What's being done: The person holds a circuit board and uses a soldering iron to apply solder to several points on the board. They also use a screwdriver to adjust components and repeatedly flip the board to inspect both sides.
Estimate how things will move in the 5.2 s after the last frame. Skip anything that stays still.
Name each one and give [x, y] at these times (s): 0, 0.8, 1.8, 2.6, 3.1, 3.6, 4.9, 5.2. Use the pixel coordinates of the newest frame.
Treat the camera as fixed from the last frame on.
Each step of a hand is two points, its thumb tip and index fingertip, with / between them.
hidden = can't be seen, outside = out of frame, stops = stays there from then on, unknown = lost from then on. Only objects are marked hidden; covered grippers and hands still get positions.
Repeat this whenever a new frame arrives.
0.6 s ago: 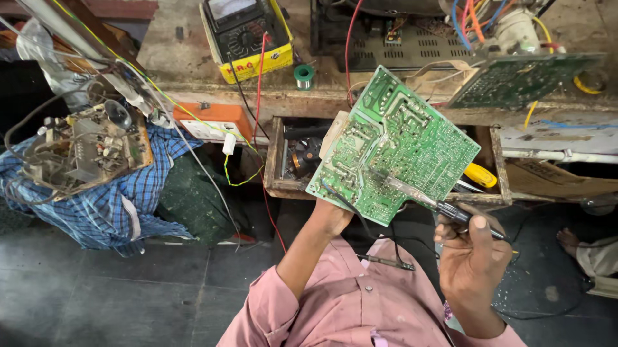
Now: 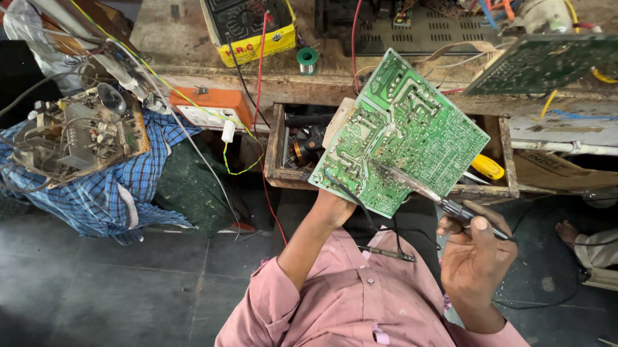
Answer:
green circuit board: [399, 135] [398, 133] [398, 133] [398, 132] [398, 131] [397, 133] [388, 149] [387, 150]
black-handled soldering iron: [446, 204] [441, 211] [439, 213] [440, 214] [440, 215] [441, 213] [436, 213] [434, 213]
left hand: [352, 169]/[360, 156] [351, 171]/[358, 157] [349, 173]/[357, 159] [350, 174]/[357, 159] [349, 173]/[357, 160] [350, 173]/[356, 159] [334, 174]/[345, 162] [328, 174]/[344, 163]
right hand: [479, 222]/[467, 208] [465, 234]/[464, 217] [463, 236]/[462, 220] [467, 236]/[462, 218] [468, 236]/[463, 219] [469, 233]/[461, 217] [461, 232]/[455, 217] [460, 230]/[455, 212]

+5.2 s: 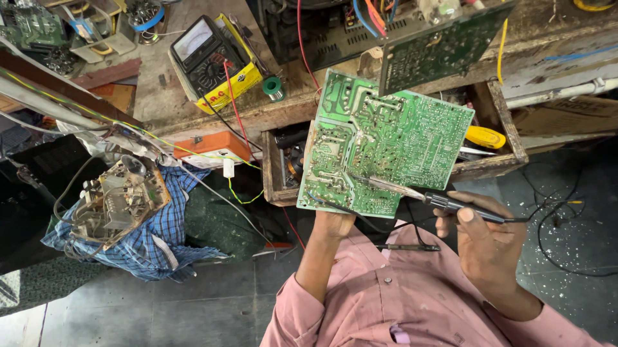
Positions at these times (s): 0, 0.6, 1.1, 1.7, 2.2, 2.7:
green circuit board: [382, 145] [382, 145] [382, 147] [367, 156] [365, 158] [385, 141]
black-handled soldering iron: [435, 200] [438, 192] [431, 194] [614, 80] outside hidden
left hand: [329, 182]/[343, 167] [332, 180]/[345, 165] [334, 185]/[343, 169] [325, 183]/[341, 167] [327, 182]/[341, 168] [347, 183]/[355, 167]
right hand: [464, 212]/[456, 194] [468, 200]/[457, 185] [467, 198]/[452, 193] outside outside unknown

